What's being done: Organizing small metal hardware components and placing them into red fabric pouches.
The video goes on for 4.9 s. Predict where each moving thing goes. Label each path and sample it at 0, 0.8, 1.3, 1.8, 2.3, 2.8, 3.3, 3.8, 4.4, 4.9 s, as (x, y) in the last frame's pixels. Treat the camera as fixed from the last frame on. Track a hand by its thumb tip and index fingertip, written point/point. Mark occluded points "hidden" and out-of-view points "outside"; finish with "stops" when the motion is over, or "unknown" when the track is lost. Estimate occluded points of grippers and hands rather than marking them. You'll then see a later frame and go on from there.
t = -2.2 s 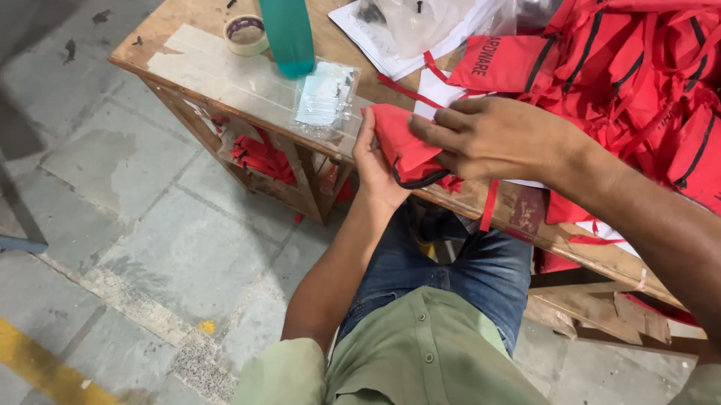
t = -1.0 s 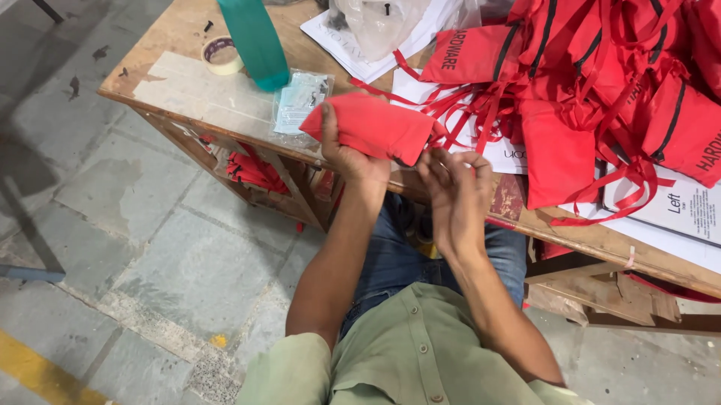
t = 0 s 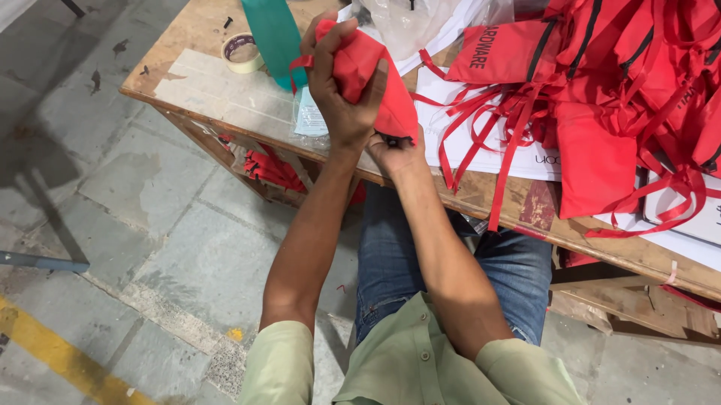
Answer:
red fabric hardware pouch: (370, 81) (333, 97) (338, 106) (346, 108) (375, 139) stops
handful of black screws, washers and hex key: (394, 141) (391, 144) (396, 147) (430, 147) (444, 147) (421, 195) (429, 226) (434, 235) (437, 246) (441, 248)
left hand: (387, 65)/(351, 25) (283, 80)/(305, 71) (284, 107)/(313, 80) (297, 59)/(311, 54) (366, 96)/(376, 84) (384, 175)/(411, 151) (404, 195)/(437, 170) (411, 202)/(447, 173) (415, 212)/(450, 188) (420, 213)/(456, 186)
right hand: (399, 105)/(390, 101) (400, 117)/(390, 120) (402, 120)/(395, 119) (439, 117)/(443, 130) (450, 115)/(457, 125) (490, 141)/(424, 136) (547, 165)/(521, 149) (457, 250)/(457, 226) (466, 247)/(466, 238) (470, 225)/(469, 212)

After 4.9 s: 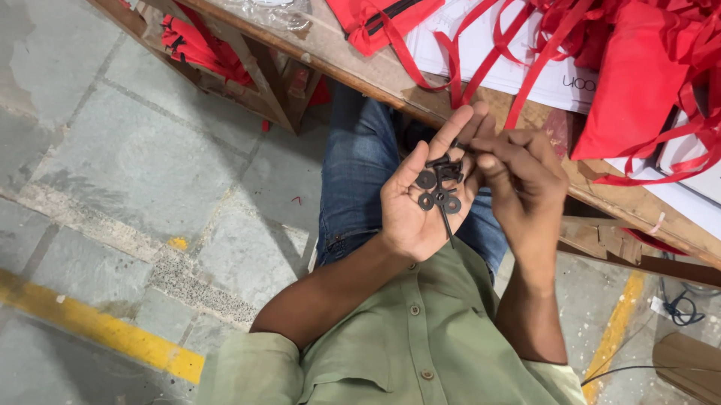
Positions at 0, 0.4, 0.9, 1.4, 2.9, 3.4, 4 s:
right hand: (480, 159)/(482, 143) (466, 178)/(472, 156) (476, 166)/(485, 154) (468, 175)/(477, 156) (465, 194)/(468, 173) (468, 188)/(469, 168) (469, 188)/(468, 172)

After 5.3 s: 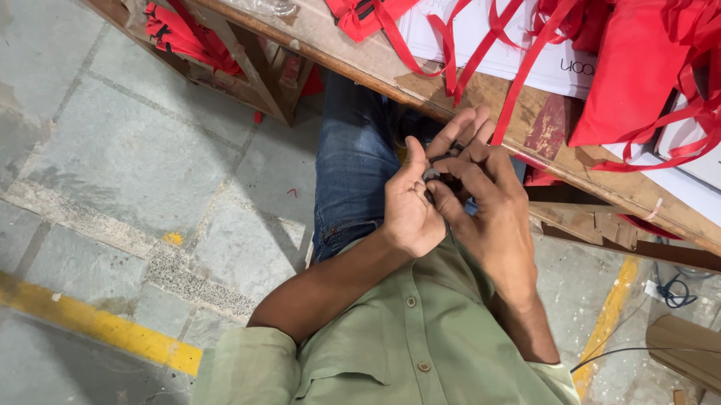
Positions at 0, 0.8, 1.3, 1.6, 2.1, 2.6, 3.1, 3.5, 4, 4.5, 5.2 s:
right hand: (432, 193)/(439, 165) (487, 174)/(489, 154) (480, 206)/(484, 180) (476, 207)/(480, 184) (472, 203)/(476, 182) (436, 215)/(438, 190) (449, 197)/(463, 170) (463, 185)/(474, 168) (448, 233)/(445, 214) (470, 216)/(480, 194) (467, 213)/(472, 194)

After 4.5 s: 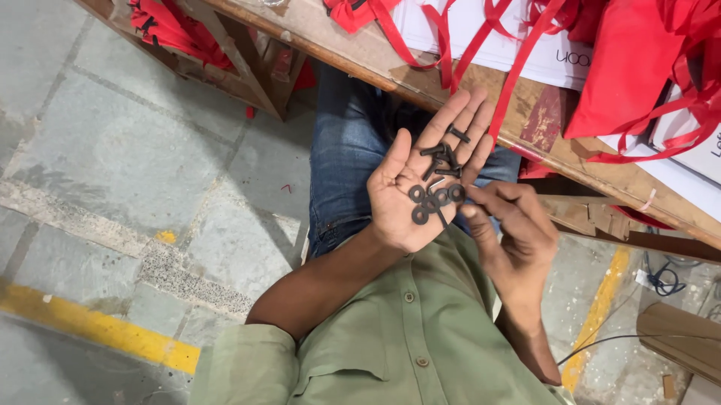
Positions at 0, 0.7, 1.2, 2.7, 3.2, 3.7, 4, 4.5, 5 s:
handful of black screws, washers and hex key: (437, 180) (437, 181) (438, 182) (435, 184) (440, 167) (458, 149) (450, 85) (549, 64) (509, 67)
left hand: (403, 124)/(467, 92) (403, 125)/(469, 92) (403, 127)/(471, 92) (404, 126)/(474, 96) (418, 110)/(466, 82) (434, 94)/(500, 72) (439, 56)/(479, 30) (524, 6)/outside (477, 21)/(547, 6)
right hand: (465, 209)/(475, 186) (462, 205)/(467, 186) (462, 205)/(471, 179) (451, 207)/(450, 190) (701, 183)/outside outside outside outside outside

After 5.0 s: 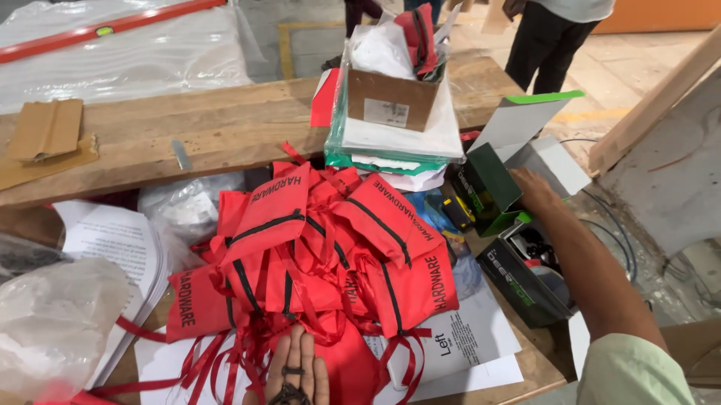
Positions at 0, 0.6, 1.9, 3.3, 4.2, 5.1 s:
handful of black screws, washers and hex key: (291, 393) outside outside outside outside outside
left hand: (245, 386)/(284, 341) (250, 390)/(287, 343) outside outside outside outside
right hand: (510, 191)/(506, 177) (547, 143)/(540, 138) outside outside outside outside

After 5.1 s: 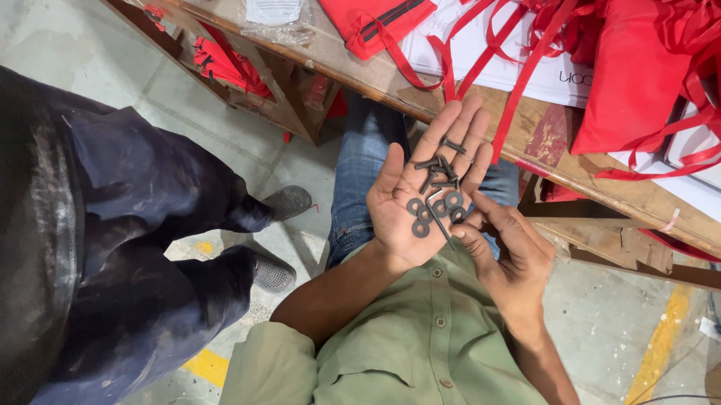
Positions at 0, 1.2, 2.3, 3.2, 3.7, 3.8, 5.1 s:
handful of black screws, washers and hex key: (436, 192) (464, 221) (470, 196) (461, 201) (461, 210) (460, 211) (480, 207)
left hand: (393, 142)/(459, 104) (444, 163)/(472, 183) (438, 154)/(458, 129) (444, 155)/(492, 129) (451, 163)/(498, 141) (452, 164)/(497, 146) (474, 162)/(523, 146)
right hand: (454, 228)/(475, 193) (498, 178)/(463, 169) (495, 164)/(468, 154) (521, 186)/(525, 166) (492, 203)/(500, 188) (489, 200)/(502, 186) outside

